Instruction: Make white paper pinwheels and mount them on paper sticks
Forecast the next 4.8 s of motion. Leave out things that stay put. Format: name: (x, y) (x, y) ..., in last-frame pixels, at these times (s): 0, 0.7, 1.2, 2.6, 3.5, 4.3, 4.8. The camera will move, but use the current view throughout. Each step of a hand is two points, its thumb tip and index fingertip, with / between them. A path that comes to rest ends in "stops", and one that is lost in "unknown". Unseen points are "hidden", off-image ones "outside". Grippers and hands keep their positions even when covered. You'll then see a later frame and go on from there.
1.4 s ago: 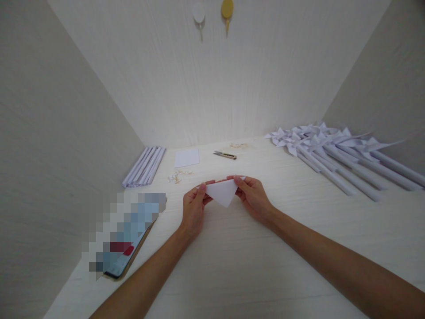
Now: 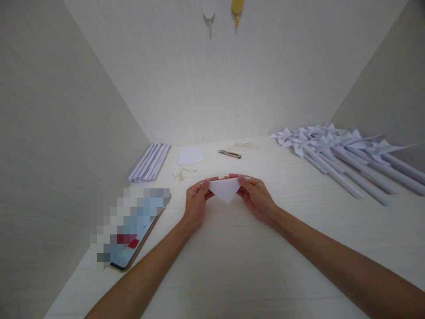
white paper square: (226, 189) (228, 188) (227, 192) (218, 195) (217, 195) (220, 198) (216, 195)
left hand: (210, 178)/(218, 181) (214, 180)/(220, 186) (221, 185)/(221, 184) (214, 182)/(218, 187) (205, 179)/(210, 183) (221, 188)/(221, 191) (212, 181)/(211, 187)
right hand: (238, 175)/(231, 177) (238, 177)/(234, 178) (232, 183)/(232, 181) (226, 193)/(227, 193) (227, 194)/(228, 194) (226, 195)/(226, 200) (228, 193)/(231, 202)

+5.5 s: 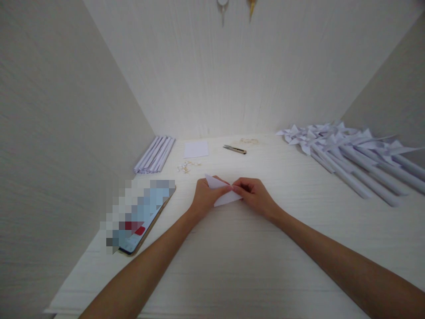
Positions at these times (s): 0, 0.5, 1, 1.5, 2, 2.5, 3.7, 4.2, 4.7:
white paper square: (223, 192) (222, 191) (223, 189) (230, 203) (219, 189) (217, 185) (219, 189) (222, 187) (218, 188)
left hand: (232, 187)/(227, 188) (217, 174)/(215, 179) (215, 171)/(216, 177) (231, 185)/(222, 194) (211, 171)/(204, 185) (207, 169)/(203, 180) (195, 166)/(196, 166) (209, 168)/(221, 170) (213, 171)/(211, 183)
right hand: (231, 188)/(232, 194) (233, 189)/(235, 193) (234, 186)/(237, 192) (232, 189)/(236, 196) (234, 190)/(236, 195) (233, 183)/(231, 188) (234, 191)/(235, 199) (234, 185)/(232, 191) (230, 187)/(227, 185)

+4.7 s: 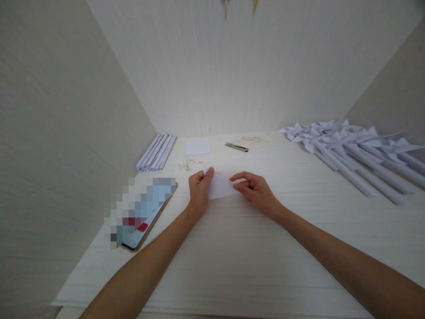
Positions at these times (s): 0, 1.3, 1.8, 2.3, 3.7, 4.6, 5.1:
white paper square: (220, 186) (230, 190) (229, 190) (228, 190) (228, 188) (231, 183) (230, 185)
left hand: (215, 169)/(213, 180) (220, 169)/(232, 173) (219, 168)/(233, 174) (222, 170)/(233, 174) (229, 181)/(224, 179) (198, 158)/(201, 164) (228, 179)/(227, 178)
right hand: (232, 185)/(230, 183) (237, 184)/(238, 179) (235, 184)/(238, 180) (237, 185)/(239, 180) (232, 186)/(234, 191) (236, 183)/(238, 189) (234, 185)/(233, 190)

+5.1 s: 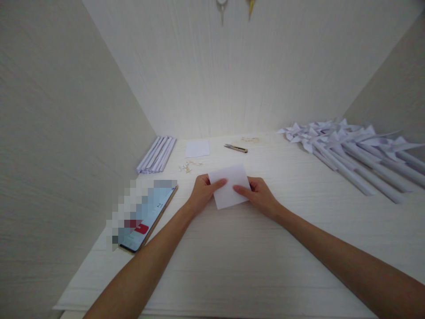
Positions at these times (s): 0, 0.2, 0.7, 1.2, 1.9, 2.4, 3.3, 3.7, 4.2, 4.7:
white paper square: (230, 186) (230, 186) (231, 185) (232, 186) (215, 176) (220, 183) (227, 186) (233, 179) (231, 169) (233, 168)
left hand: (227, 180)/(226, 180) (227, 180)/(225, 179) (219, 174)/(216, 177) (217, 171)/(218, 178) (207, 166)/(207, 168) (218, 171)/(217, 176) (221, 176)/(215, 167) (225, 178)/(222, 173) (218, 171)/(218, 176) (219, 173)/(219, 174)
right hand: (233, 186)/(233, 191) (233, 186)/(233, 192) (234, 186)/(235, 191) (235, 185)/(235, 190) (235, 187)/(238, 192) (236, 194)/(228, 186) (237, 190)/(235, 182) (243, 176)/(244, 176) (246, 171)/(245, 170) (245, 171)/(244, 176)

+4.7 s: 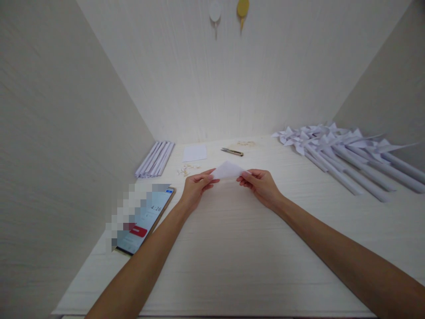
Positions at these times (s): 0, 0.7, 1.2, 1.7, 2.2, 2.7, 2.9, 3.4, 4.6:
white paper square: (228, 171) (227, 170) (230, 173) (225, 186) (227, 186) (229, 183) (229, 181) (224, 186) (222, 186)
left hand: (215, 176)/(215, 177) (215, 177)/(211, 183) (219, 180)/(215, 185) (224, 184)/(221, 186) (226, 185)/(221, 189) (227, 186)/(222, 190) (229, 188)/(228, 188) (219, 176)/(221, 181) (216, 176)/(217, 173)
right hand: (240, 173)/(239, 178) (240, 172)/(242, 177) (244, 173)/(246, 177) (236, 181)/(239, 184) (230, 185)/(233, 187) (227, 187)/(223, 188) (230, 184)/(230, 188) (227, 192)/(225, 191) (227, 192)/(227, 193)

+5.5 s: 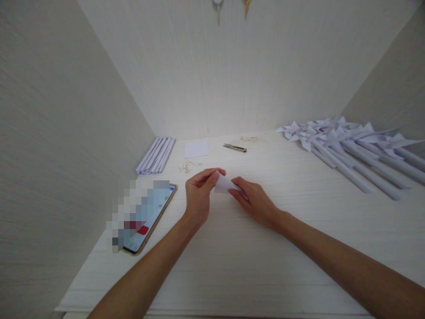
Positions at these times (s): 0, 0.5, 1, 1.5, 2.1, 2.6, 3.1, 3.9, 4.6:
left hand: (219, 173)/(220, 171) (219, 174)/(220, 172) (212, 170)/(220, 168) (217, 173)/(221, 171) (215, 172)/(221, 174) (216, 173)/(220, 173) (214, 172)/(219, 175) (210, 169)/(211, 170) (207, 168)/(208, 171)
right hand: (231, 191)/(231, 191) (231, 191)/(230, 191) (231, 191)/(230, 190) (231, 191)/(230, 189) (229, 191)/(228, 190) (230, 189)/(229, 191) (229, 191)/(228, 192) (233, 182)/(233, 179) (240, 179)/(240, 167)

